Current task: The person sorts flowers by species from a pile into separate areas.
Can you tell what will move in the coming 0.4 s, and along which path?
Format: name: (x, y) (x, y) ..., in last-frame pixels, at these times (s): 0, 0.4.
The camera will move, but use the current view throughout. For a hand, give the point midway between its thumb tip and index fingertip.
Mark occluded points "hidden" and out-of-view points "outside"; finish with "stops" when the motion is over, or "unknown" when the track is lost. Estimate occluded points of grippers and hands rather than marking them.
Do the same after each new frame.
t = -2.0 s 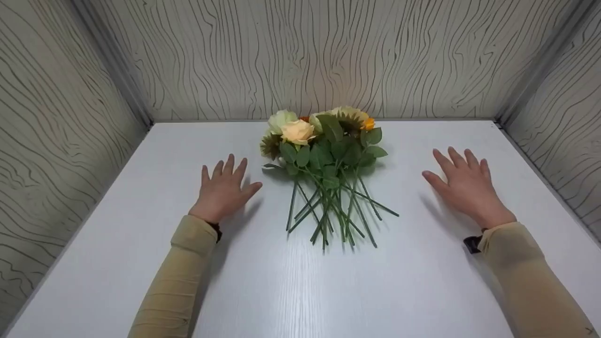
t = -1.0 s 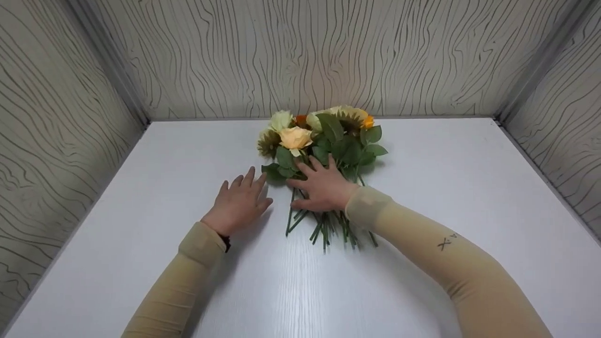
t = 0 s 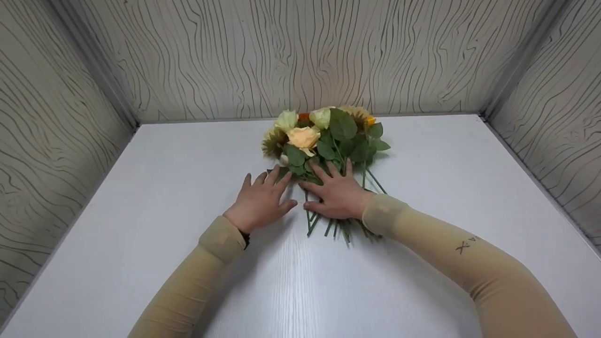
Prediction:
pile of mixed artificial flowers: (331, 151) (351, 149)
cream sunflower: (351, 128) (375, 126)
pale green-white rose: (321, 121) (347, 119)
orange rose: (370, 125) (393, 128)
large peach rose: (309, 154) (331, 151)
right hand: (309, 200) (329, 195)

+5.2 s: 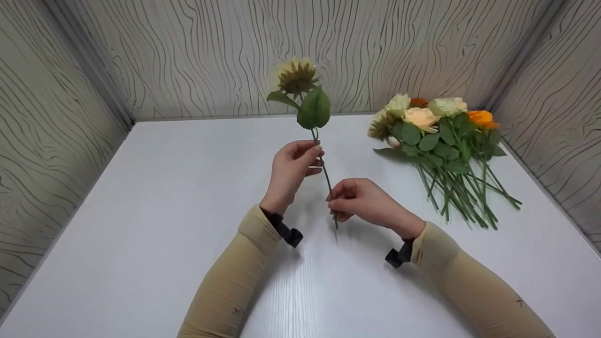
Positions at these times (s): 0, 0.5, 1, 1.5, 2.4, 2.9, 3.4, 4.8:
cream sunflower: (313, 120) (309, 120) (202, 137) (176, 150) (179, 154) stops
pale green-white rose: (449, 112) (449, 112) (449, 112) (449, 112) (449, 112) (449, 112) (449, 112) (442, 101)
left hand: (327, 154) (319, 156) (206, 168) (173, 180) (172, 183) (234, 154) (325, 176) (357, 188)
right hand: (335, 212) (337, 202) (356, 184) (354, 188) (354, 187) (380, 171) (483, 163) (455, 154)

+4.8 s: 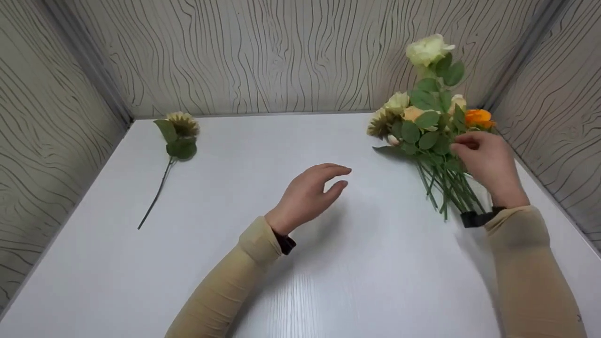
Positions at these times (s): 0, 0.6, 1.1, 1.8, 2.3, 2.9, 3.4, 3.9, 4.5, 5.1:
pale green-white rose: (441, 99) (329, 133) (311, 128) (290, 130) (253, 144) (256, 149) (259, 144) stops
orange rose: (480, 125) (480, 125) (480, 125) (480, 125) (480, 125) (480, 125) (480, 125) (480, 125) (481, 141) (494, 122)
left hand: (356, 186) (343, 174) (330, 166) (303, 162) (259, 172) (259, 180) (296, 160) (365, 200) (363, 203) (360, 200)
right hand: (454, 152) (346, 195) (335, 211) (350, 191) (384, 162) (385, 163) (396, 168) (496, 168) (496, 191) (497, 169)

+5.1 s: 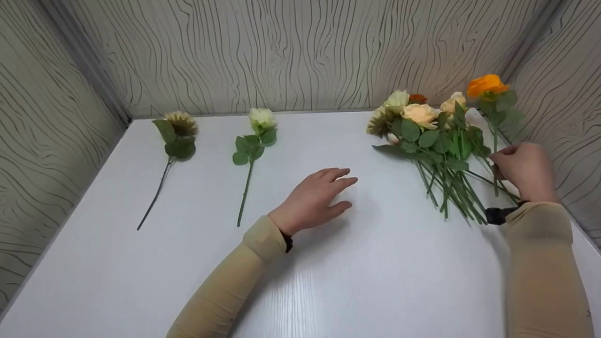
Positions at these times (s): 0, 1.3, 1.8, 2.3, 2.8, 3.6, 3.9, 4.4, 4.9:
orange rose: (495, 120) (313, 128) (295, 123) (242, 133) (248, 143) (247, 138) stops
left hand: (360, 199) (328, 161) (302, 154) (247, 157) (251, 174) (298, 156) (349, 186) (371, 208) (367, 206)
right hand: (497, 167) (338, 217) (346, 197) (355, 190) (356, 189) (392, 169) (465, 154) (507, 181) (505, 182)

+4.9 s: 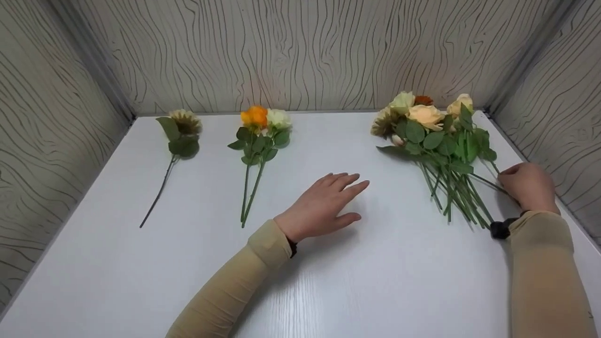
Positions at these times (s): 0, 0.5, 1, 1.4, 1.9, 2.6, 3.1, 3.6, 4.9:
peach rose: (471, 129) (501, 119) (449, 92) (345, 111) (331, 120) (335, 122) (287, 114) (262, 136) (263, 138)
left hand: (371, 208) (367, 204) (356, 187) (343, 166) (339, 167) (343, 172) (292, 150) (266, 166) (325, 165)
right hand: (511, 186) (529, 175) (462, 145) (364, 180) (344, 200) (340, 207) (348, 194) (349, 195) (437, 172)

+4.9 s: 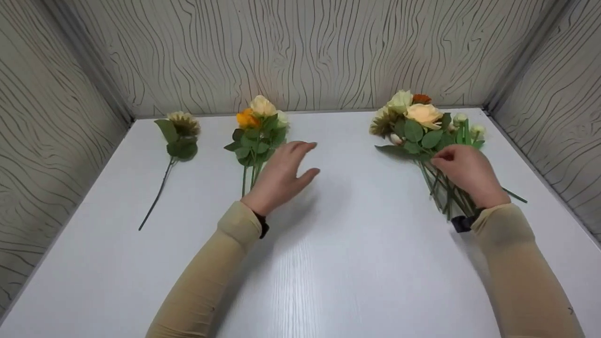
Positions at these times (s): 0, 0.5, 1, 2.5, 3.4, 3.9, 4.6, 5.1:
large peach rose: (431, 134) (432, 135) (436, 130) (325, 111) (331, 106) (308, 102) (238, 143) (242, 144)
left hand: (323, 166) (376, 196) (371, 198) (333, 151) (339, 161) (313, 154) (242, 174) (246, 179)
right hand: (436, 170) (464, 191) (470, 185) (335, 198) (337, 194) (348, 184) (406, 164) (437, 149)

